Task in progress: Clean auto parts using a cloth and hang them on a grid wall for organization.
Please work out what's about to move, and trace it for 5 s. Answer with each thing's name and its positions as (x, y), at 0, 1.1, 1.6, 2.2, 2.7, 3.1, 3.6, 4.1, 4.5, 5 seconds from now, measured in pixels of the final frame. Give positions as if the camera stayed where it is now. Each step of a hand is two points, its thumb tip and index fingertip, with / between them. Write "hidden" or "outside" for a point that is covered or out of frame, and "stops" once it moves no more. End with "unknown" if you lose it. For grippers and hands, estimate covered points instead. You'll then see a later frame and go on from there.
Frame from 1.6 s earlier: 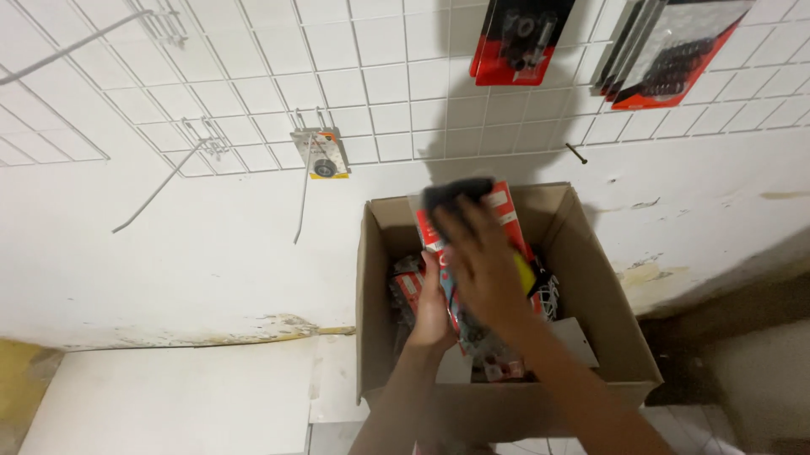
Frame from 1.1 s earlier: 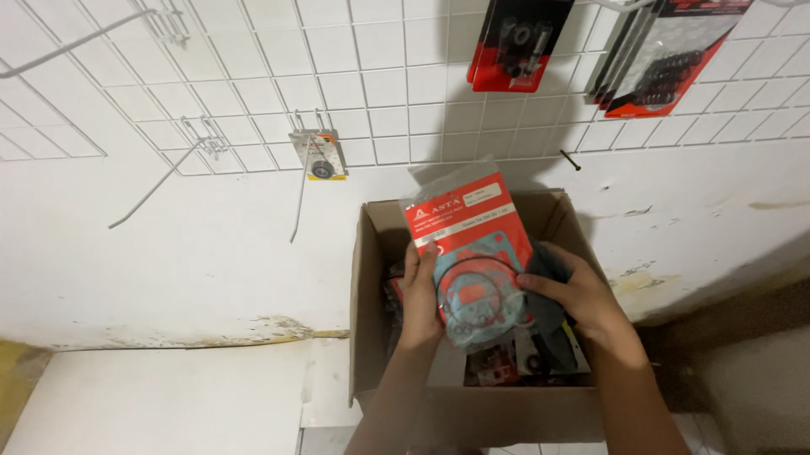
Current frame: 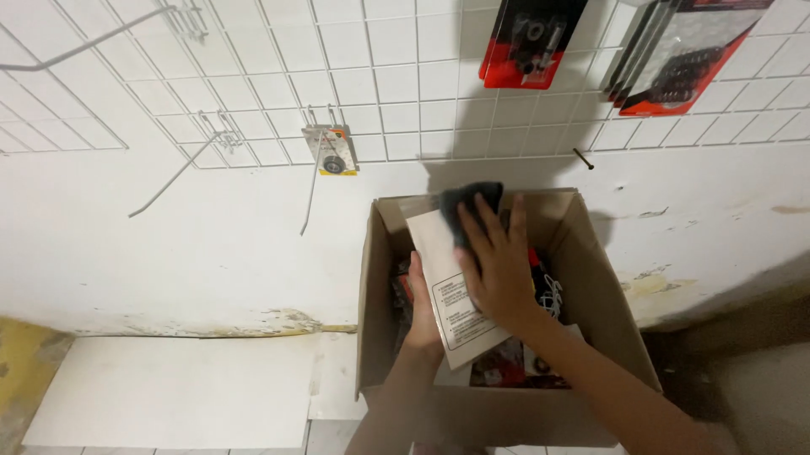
red ASTA gasket kit packet: (463, 281) (467, 277) (458, 274) (458, 276) (461, 276) (453, 274) (452, 274) (446, 268) (467, 279) (477, 280)
dark grey and yellow cloth: (478, 227) (441, 247) (437, 277) (436, 277) (438, 234) (434, 266) (486, 283) (469, 295) (461, 254) (450, 245)
left hand: (398, 263)/(446, 252) (419, 249)/(444, 246) (404, 259)/(436, 259) (402, 253)/(436, 244) (404, 243)/(444, 238) (389, 246)/(423, 252) (394, 260)/(431, 240) (389, 266)/(429, 239) (419, 270)/(444, 262) (423, 269)/(440, 245)
right hand: (457, 251)/(459, 210) (428, 270)/(411, 235) (436, 295)/(423, 260) (434, 298)/(418, 265) (423, 248)/(411, 211) (424, 293)/(410, 255) (472, 306)/(471, 267) (456, 318)/(453, 279) (447, 276)/(440, 236) (428, 270)/(420, 232)

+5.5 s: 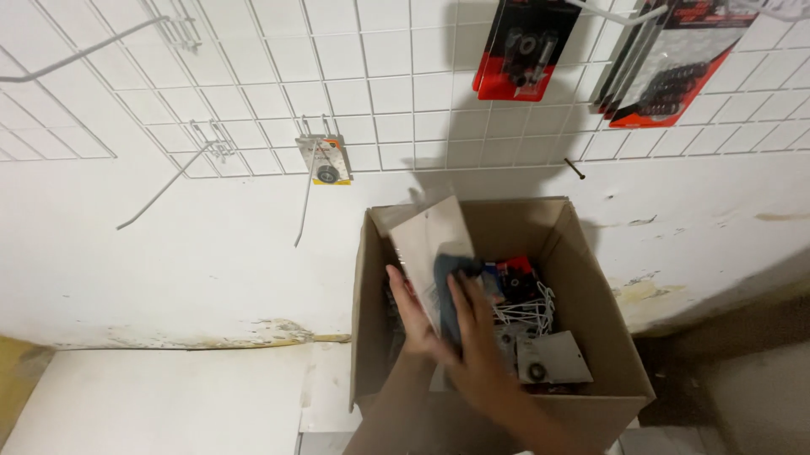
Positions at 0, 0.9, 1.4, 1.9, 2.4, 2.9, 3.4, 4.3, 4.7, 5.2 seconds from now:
red ASTA gasket kit packet: (438, 272) (478, 259) (470, 262) (479, 264) (474, 267) (492, 272) (488, 277) (440, 251) (445, 253) (470, 269)
dark grey and yellow cloth: (458, 293) (578, 272) (478, 269) (464, 291) (460, 296) (462, 242) (495, 216) (483, 285) (466, 293) (492, 246)
left hand: (391, 272)/(436, 254) (452, 274)/(476, 266) (410, 263)/(466, 255) (416, 269)/(454, 263) (422, 277)/(441, 265) (441, 269)/(471, 262) (446, 271)/(485, 267) (410, 272)/(441, 256) (412, 274)/(441, 261) (429, 272)/(468, 263)
right hand: (428, 338)/(448, 281) (558, 266)/(570, 260) (461, 295)/(458, 260) (452, 315)/(448, 273) (441, 329)/(440, 288) (442, 274)/(436, 233) (482, 224)/(478, 191) (465, 309)/(464, 272) (454, 320)/(449, 280) (472, 265)/(472, 227)

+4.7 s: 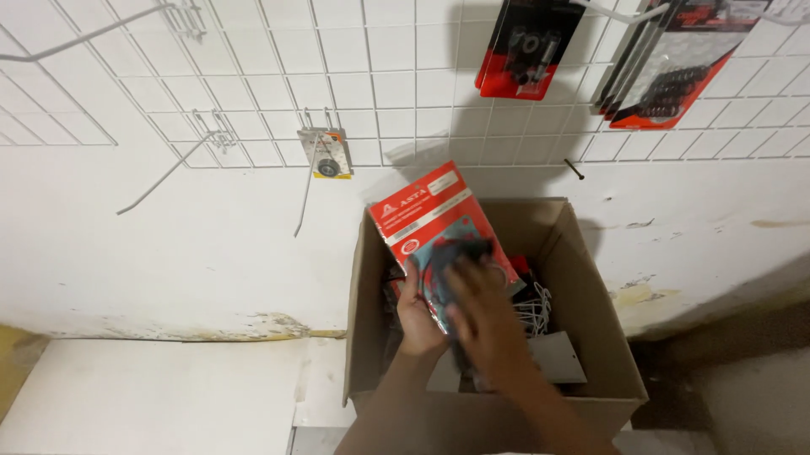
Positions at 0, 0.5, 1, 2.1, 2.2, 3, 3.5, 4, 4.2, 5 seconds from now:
red ASTA gasket kit packet: (443, 245) (467, 261) (471, 280) (479, 278) (472, 289) (477, 280) (473, 290) (461, 288) (457, 286) (468, 257)
dark grey and yellow cloth: (463, 284) (489, 239) (502, 245) (447, 256) (482, 233) (454, 264) (487, 231) (495, 234) (509, 289) (575, 255)
left hand: (410, 266)/(439, 253) (427, 263)/(465, 255) (467, 298)/(459, 248) (402, 254)/(454, 245) (408, 259)/(462, 248) (408, 262)/(445, 252) (443, 266)/(461, 264) (423, 259)/(445, 259) (402, 262)/(431, 260) (435, 255)/(465, 253)
right hand: (451, 311)/(447, 271) (469, 256)/(470, 219) (490, 244)/(491, 209) (436, 285)/(422, 255) (457, 252)/(453, 215) (436, 288)/(423, 253) (464, 250)/(460, 213) (469, 251)/(473, 212) (495, 269)/(515, 236) (581, 235)/(621, 205)

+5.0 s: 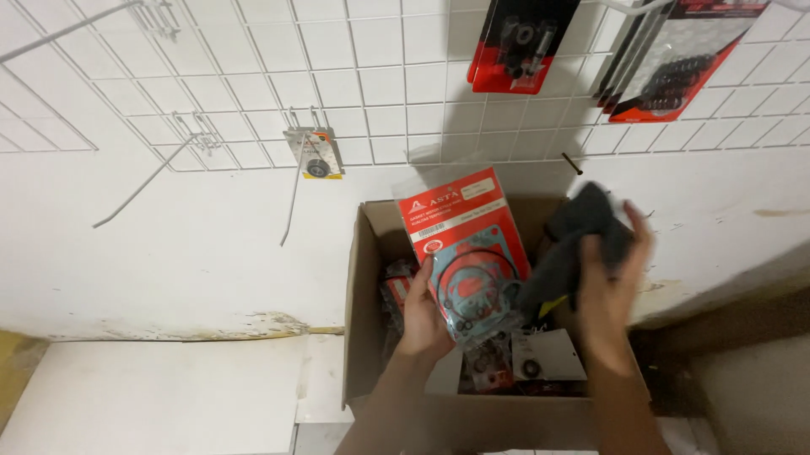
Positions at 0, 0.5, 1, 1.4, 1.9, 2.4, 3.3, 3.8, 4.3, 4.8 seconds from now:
red ASTA gasket kit packet: (466, 257) (473, 266) (480, 267) (484, 263) (458, 258) (445, 257) (474, 271) (449, 253) (444, 257) (458, 266)
dark grey and yellow cloth: (576, 253) (506, 218) (458, 215) (464, 226) (505, 269) (508, 271) (483, 217) (523, 276) (493, 312) (443, 269)
left hand: (431, 255)/(463, 252) (433, 256)/(480, 254) (414, 250)/(473, 250) (417, 243)/(465, 240) (435, 265)/(459, 257) (414, 256)/(447, 252) (427, 262)/(475, 251) (399, 253)/(443, 239) (456, 273)/(430, 233) (401, 260)/(448, 245)
right hand: (582, 232)/(624, 200) (483, 234)/(494, 189) (438, 242)/(431, 200) (442, 249)/(436, 207) (491, 285)/(497, 246) (493, 282)/(499, 244) (461, 229)/(458, 193) (495, 247)/(502, 223) (477, 344)/(481, 291) (435, 312)/(423, 270)

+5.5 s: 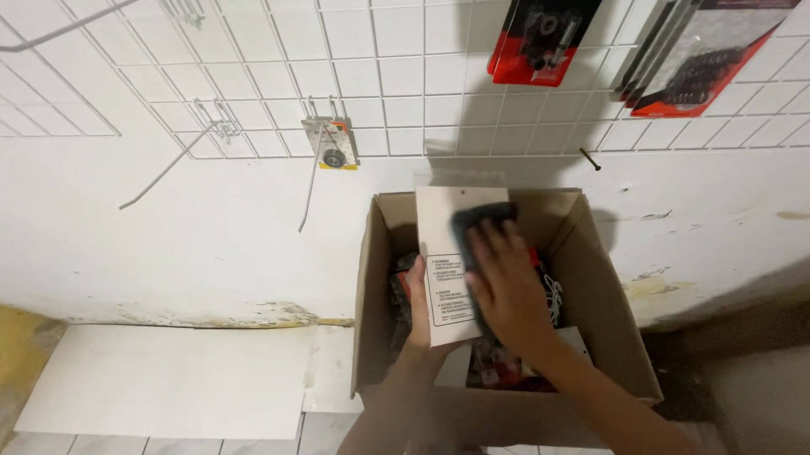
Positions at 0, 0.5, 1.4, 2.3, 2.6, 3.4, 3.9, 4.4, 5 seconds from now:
red ASTA gasket kit packet: (466, 262) (452, 256) (490, 268) (501, 264) (490, 277) (497, 277) (495, 283) (500, 283) (505, 279)
dark grey and yellow cloth: (487, 250) (495, 276) (477, 210) (511, 226) (479, 269) (497, 255) (517, 230) (531, 235) (499, 222)
left hand: (419, 261)/(448, 256) (414, 267)/(438, 245) (434, 254)/(464, 250) (451, 261)/(469, 252) (438, 261)/(468, 250) (445, 258)/(474, 252) (444, 260)/(479, 246) (450, 260)/(491, 248) (450, 255)/(487, 237)
right hand: (467, 273)/(475, 231) (477, 288)/(486, 244) (461, 228)/(463, 183) (483, 242)/(497, 200) (461, 295)/(463, 254) (474, 268)/(482, 225) (491, 244)/(501, 200) (501, 246)/(521, 202) (476, 237)/(486, 190)

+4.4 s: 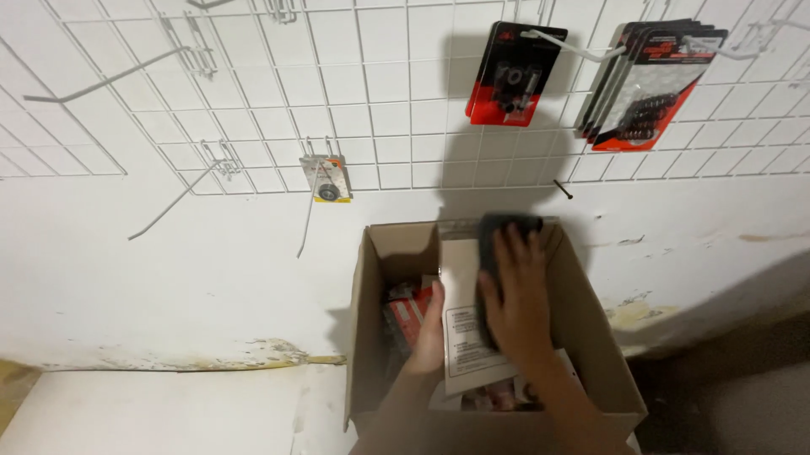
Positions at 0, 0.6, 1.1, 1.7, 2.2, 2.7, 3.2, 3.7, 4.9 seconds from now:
red ASTA gasket kit packet: (483, 310) (488, 306) (467, 301) (477, 305) (457, 292) (466, 288) (464, 292) (425, 274) (461, 283)
dark grey and yellow cloth: (508, 263) (478, 251) (506, 265) (461, 258) (481, 268) (444, 294) (435, 273) (510, 327) (455, 264)
left hand: (436, 289)/(474, 278) (435, 284)/(470, 267) (434, 302)/(443, 290) (427, 290)/(452, 281) (409, 282)/(445, 261) (432, 296)/(413, 268) (417, 276)/(432, 262) (398, 295)/(418, 274) (414, 277)/(440, 262)
right hand: (481, 274)/(497, 234) (458, 266)/(465, 223) (485, 280)/(495, 240) (449, 270)/(446, 231) (464, 281)/(471, 244) (437, 325)/(427, 289) (424, 299)/(411, 262) (487, 320)/(503, 290) (438, 299)/(438, 253)

